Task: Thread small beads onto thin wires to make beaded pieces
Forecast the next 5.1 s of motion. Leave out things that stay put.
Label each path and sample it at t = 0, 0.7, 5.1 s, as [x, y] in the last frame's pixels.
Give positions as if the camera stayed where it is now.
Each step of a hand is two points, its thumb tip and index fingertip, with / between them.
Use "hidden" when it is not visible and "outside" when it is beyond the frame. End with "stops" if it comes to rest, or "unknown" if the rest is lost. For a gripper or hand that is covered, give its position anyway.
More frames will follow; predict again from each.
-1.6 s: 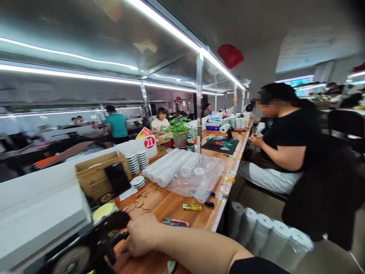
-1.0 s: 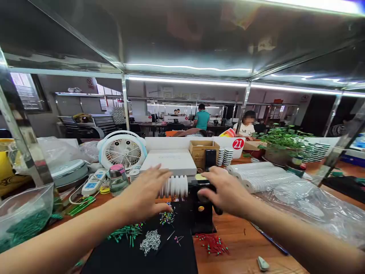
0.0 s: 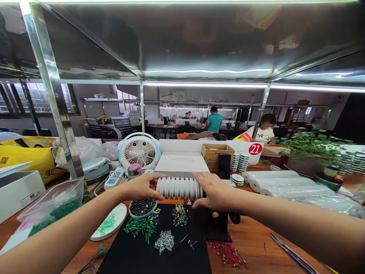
row of white plastic spools: [178, 188] [173, 188] [184, 195]
left hand: [161, 200]/[169, 179] [165, 202]/[171, 178] outside
right hand: [195, 209]/[192, 174] [188, 200]/[189, 186] [253, 229]/[253, 223]

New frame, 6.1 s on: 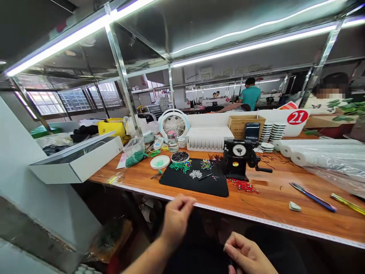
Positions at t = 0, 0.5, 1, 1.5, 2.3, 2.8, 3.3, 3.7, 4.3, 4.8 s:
bundle of green-beaded wires: [159, 174] [156, 169] [226, 226] [221, 230] [210, 219] [215, 224] [202, 214] [225, 229] [210, 217] [208, 215]
left hand: [191, 197]/[192, 202] [165, 170]/[161, 173] [231, 232]/[234, 228] [231, 238]/[231, 240] [218, 224]/[216, 233] [224, 229]/[222, 235] [213, 219]/[210, 227] [234, 238]/[233, 240] [218, 221]/[213, 231] [219, 220]/[211, 230]
right hand: [223, 243]/[227, 254] [226, 250]/[230, 260] [241, 236]/[236, 241] [228, 228]/[227, 237] [234, 243]/[238, 255] [232, 235]/[232, 246] [231, 266]/outside [231, 227]/[228, 235] [238, 254]/[237, 256] [240, 254]/[241, 255]

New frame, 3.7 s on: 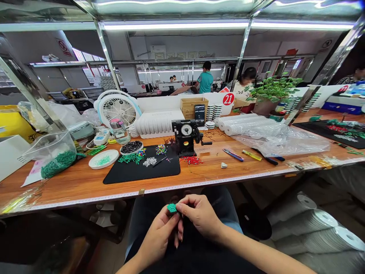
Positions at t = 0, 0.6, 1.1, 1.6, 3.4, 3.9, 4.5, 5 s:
bundle of green-beaded wires: [172, 209] [158, 204] [156, 202] [157, 202] hidden hidden [146, 207] [161, 223]
left hand: [180, 212]/[181, 213] [166, 204]/[163, 215] stops
right hand: [176, 205]/[175, 212] [181, 225]/[181, 227] [183, 225]/[184, 224] [184, 222]/[185, 223] unknown

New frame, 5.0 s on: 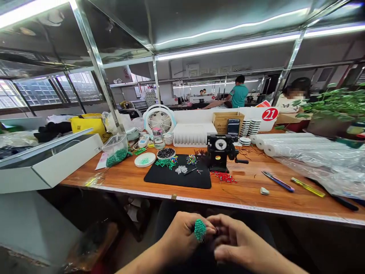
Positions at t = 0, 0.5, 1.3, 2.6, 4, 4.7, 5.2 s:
bundle of green-beaded wires: [200, 230] [167, 167] [166, 168] [188, 220] [202, 223] [202, 222] [193, 217]
left hand: [210, 231]/[212, 237] [163, 168]/[169, 166] [166, 168]/[166, 167] [206, 227]/[204, 240] [210, 229]/[210, 235] [208, 228]/[208, 233] [199, 222]/[198, 230]
right hand: [221, 252]/[213, 228] [210, 250]/[214, 256] [213, 252]/[215, 260] [218, 245]/[217, 247] [209, 222]/[207, 228] [210, 223]/[208, 231] [210, 244]/[208, 250]

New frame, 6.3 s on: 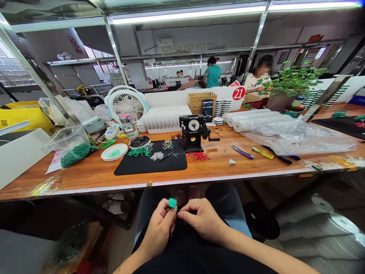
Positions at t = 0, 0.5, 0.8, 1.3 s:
bundle of green-beaded wires: [172, 204] [173, 203] [174, 203] [164, 199]
right hand: [180, 215]/[177, 219] [180, 201]/[179, 209] [180, 202]/[179, 207] [184, 205]/[185, 205]

